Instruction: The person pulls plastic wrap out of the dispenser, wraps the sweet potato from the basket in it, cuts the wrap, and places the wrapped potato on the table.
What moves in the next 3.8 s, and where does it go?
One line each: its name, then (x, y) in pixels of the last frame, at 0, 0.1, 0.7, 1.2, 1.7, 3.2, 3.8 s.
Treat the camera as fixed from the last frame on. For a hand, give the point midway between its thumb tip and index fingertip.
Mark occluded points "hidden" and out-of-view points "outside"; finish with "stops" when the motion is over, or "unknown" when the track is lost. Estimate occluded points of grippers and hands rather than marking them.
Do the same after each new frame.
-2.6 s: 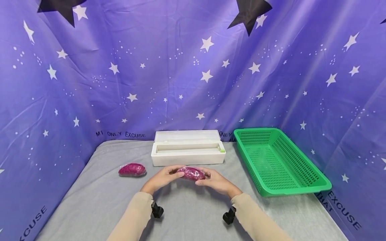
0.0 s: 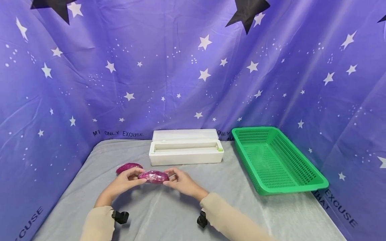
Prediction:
plastic-wrapped purple sweet potato: (154, 177) (150, 177) (128, 179) (124, 181) (125, 182) stops
left hand: (147, 178) (143, 178) (119, 179) (114, 182) (114, 184) (116, 186) unknown
right hand: (166, 179) (162, 179) (143, 182) (137, 186) (139, 187) (138, 189) unknown

